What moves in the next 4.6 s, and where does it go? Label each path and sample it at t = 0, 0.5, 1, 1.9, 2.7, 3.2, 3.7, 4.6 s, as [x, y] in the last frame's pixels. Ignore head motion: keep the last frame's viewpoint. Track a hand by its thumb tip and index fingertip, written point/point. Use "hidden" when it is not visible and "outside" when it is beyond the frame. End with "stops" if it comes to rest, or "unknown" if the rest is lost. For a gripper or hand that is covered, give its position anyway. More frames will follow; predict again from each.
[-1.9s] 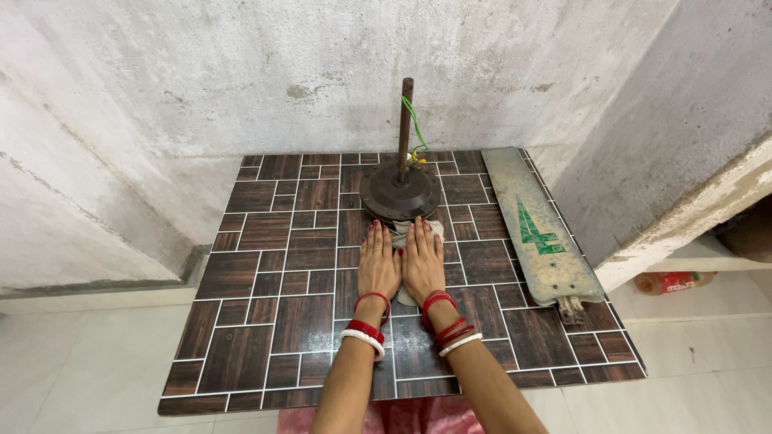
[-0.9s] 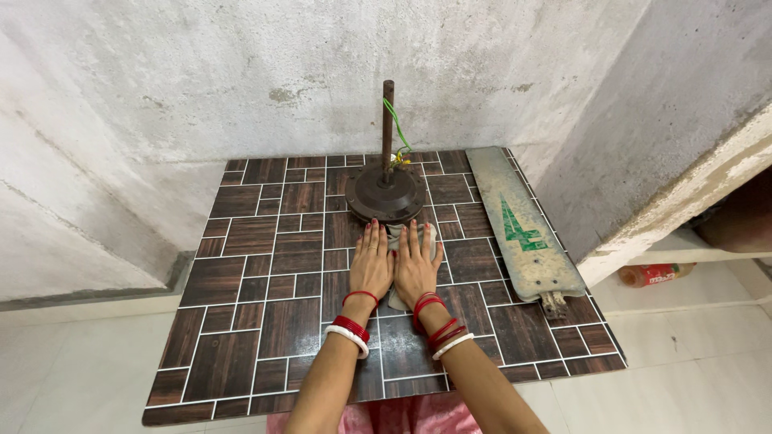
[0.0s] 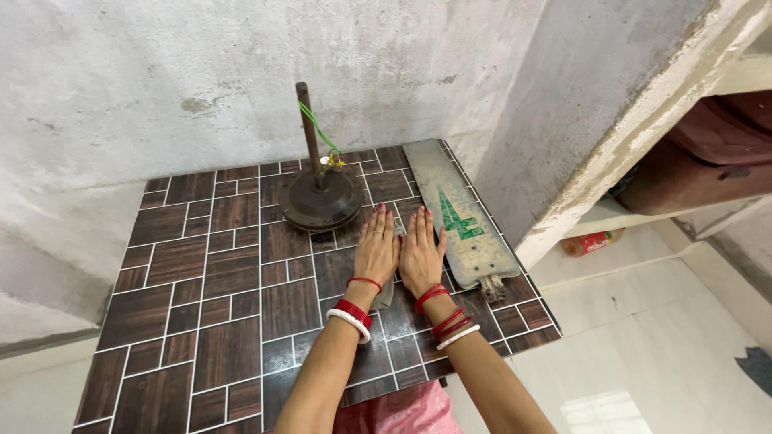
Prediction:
dusty fan blade with green logo: [456, 210] [456, 210] [452, 208] [409, 221] [333, 254] [327, 257] [322, 264] [320, 276]
grey cleaning cloth: [393, 256] [393, 256] [393, 256] [393, 256] [393, 256] [378, 280] [402, 284] [332, 262]
left hand: [398, 236]/[388, 211] [439, 232]/[427, 218] [453, 231]/[436, 222] [394, 215]/[383, 206] [339, 292]/[329, 230] [329, 294]/[322, 232] [314, 305]/[315, 243] [250, 273]/[243, 260]
right hand: [403, 239]/[415, 214] [448, 229]/[466, 209] [454, 230]/[472, 214] [407, 241]/[405, 237] [300, 292]/[305, 282] [348, 291]/[370, 266] [389, 278]/[400, 264] [312, 278]/[321, 264]

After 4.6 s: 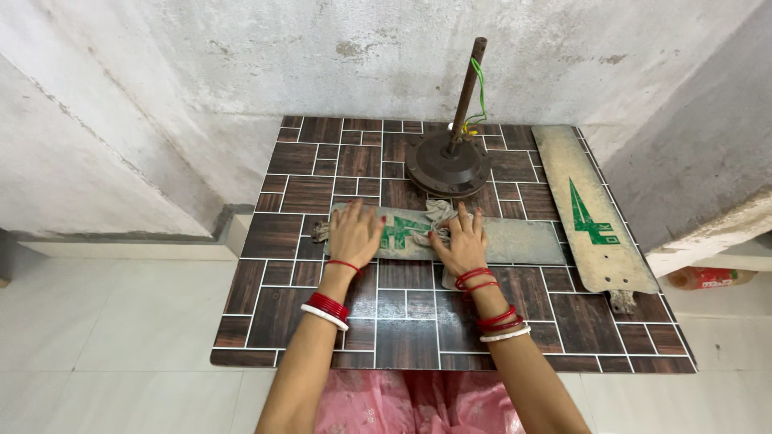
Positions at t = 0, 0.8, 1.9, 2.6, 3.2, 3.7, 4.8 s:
grey cleaning cloth: [442, 227] [345, 220] [355, 223] [438, 224] [476, 228] [529, 230] [525, 231]
left hand: [380, 219]/[371, 206] [310, 212]/[312, 196] [323, 212]/[333, 207] [401, 230]/[397, 225] [463, 250]/[459, 227] stops
right hand: [433, 238]/[443, 226] [344, 233]/[344, 210] [363, 234]/[355, 216] [433, 239]/[430, 221] [477, 246]/[471, 228] [515, 241]/[522, 223] [515, 245]/[529, 226]

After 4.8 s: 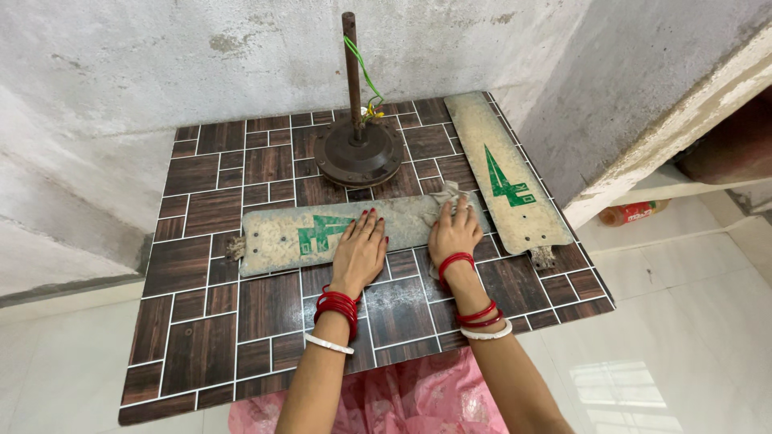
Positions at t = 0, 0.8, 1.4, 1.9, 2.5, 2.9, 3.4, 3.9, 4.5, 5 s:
grey cleaning cloth: [445, 209] [394, 219] [391, 216] [325, 233] [292, 227] [257, 226] [245, 252] [258, 241] [313, 238] [376, 215]
left hand: [383, 239]/[380, 219] [380, 239]/[374, 222] [362, 245]/[351, 227] [304, 257]/[294, 239] [280, 256]/[264, 234] [262, 253]/[241, 233] [197, 271]/[196, 252] [226, 258]/[217, 236] [298, 253]/[285, 235] [309, 255]/[299, 239]
right hand: [438, 224]/[448, 202] [400, 239]/[393, 218] [387, 233]/[388, 211] [334, 252]/[323, 232] [303, 247]/[292, 222] [271, 250]/[253, 229] [266, 270]/[234, 263] [283, 259]/[258, 242] [325, 256]/[304, 240] [381, 234]/[369, 210]

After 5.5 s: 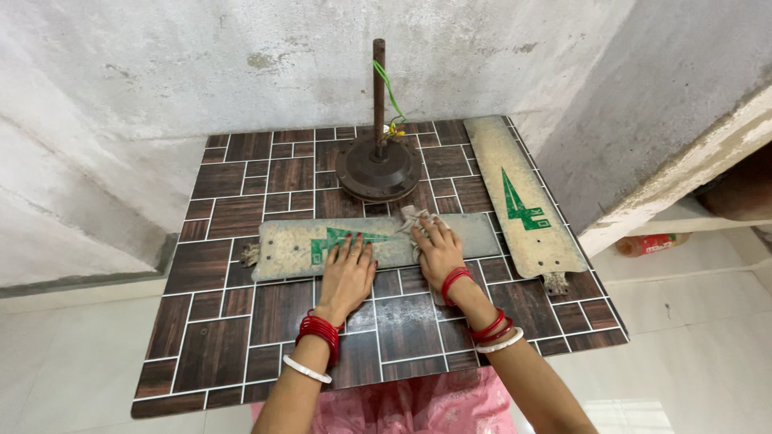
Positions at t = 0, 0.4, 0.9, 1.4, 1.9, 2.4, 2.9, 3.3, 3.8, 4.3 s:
dusty fan blade with green logo: [376, 244] [376, 244] [372, 246] [357, 244] stops
grey cleaning cloth: [420, 227] [449, 229] [471, 224] [453, 225] [415, 231] [422, 223] [408, 227] [388, 226] [350, 227] [280, 245]
left hand: [374, 262]/[368, 244] [437, 260]/[432, 235] [444, 260]/[440, 236] [428, 263]/[425, 237] [407, 266]/[401, 237] [382, 270]/[367, 233] [383, 274]/[369, 233] [350, 271]/[334, 233] [285, 232]/[272, 220] [196, 226]/[223, 210]
right hand: [426, 251]/[416, 227] [451, 252]/[445, 226] [469, 244]/[468, 219] [450, 249]/[455, 221] [423, 256]/[415, 228] [424, 245]/[420, 218] [409, 247]/[406, 220] [385, 250]/[384, 223] [352, 257]/[347, 228] [299, 270]/[280, 244]

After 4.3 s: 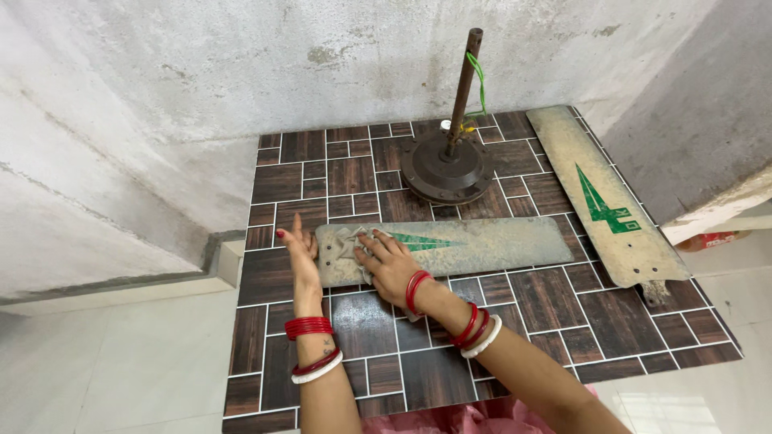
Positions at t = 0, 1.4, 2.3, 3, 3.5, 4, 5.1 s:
grey cleaning cloth: [357, 250] [369, 254] [468, 253] [507, 239] [532, 238] [543, 233] [504, 237]
left hand: [278, 233]/[295, 212] [337, 224]/[325, 215] [449, 258]/[443, 230] [469, 261]/[467, 237] [491, 263]/[484, 239] [498, 264]/[489, 239] [478, 275]/[463, 241]
right hand: [378, 275]/[357, 249] [389, 277]/[367, 251] [487, 265]/[466, 253] [499, 248]/[486, 226] [517, 254]/[520, 230] [545, 251]/[538, 223] [500, 261]/[494, 231]

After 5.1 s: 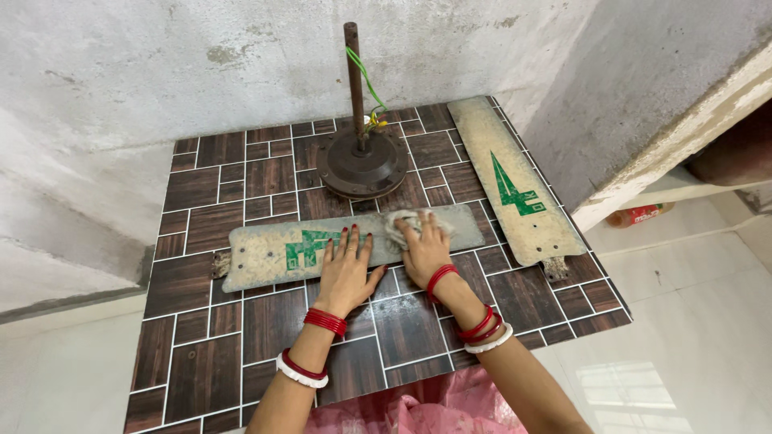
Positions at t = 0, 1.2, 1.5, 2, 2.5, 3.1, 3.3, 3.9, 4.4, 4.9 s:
grey cleaning cloth: [409, 228] [269, 253] [256, 229] [234, 253] [265, 259] [343, 239] [361, 239] [421, 231] [446, 218] [443, 225]
left hand: [383, 267]/[369, 234] [231, 248]/[222, 233] [179, 253]/[170, 250] [164, 261]/[166, 252] [234, 250]/[230, 236] [311, 258]/[296, 238] [337, 263]/[323, 241] [399, 259]/[385, 233] [407, 257]/[392, 233] [405, 258]/[394, 237]
right hand: [407, 251]/[400, 222] [277, 276]/[254, 248] [255, 244]/[241, 218] [241, 277]/[221, 255] [275, 285]/[251, 260] [346, 264]/[331, 235] [365, 259]/[353, 231] [420, 252]/[414, 222] [440, 240]/[439, 210] [439, 245]/[435, 216]

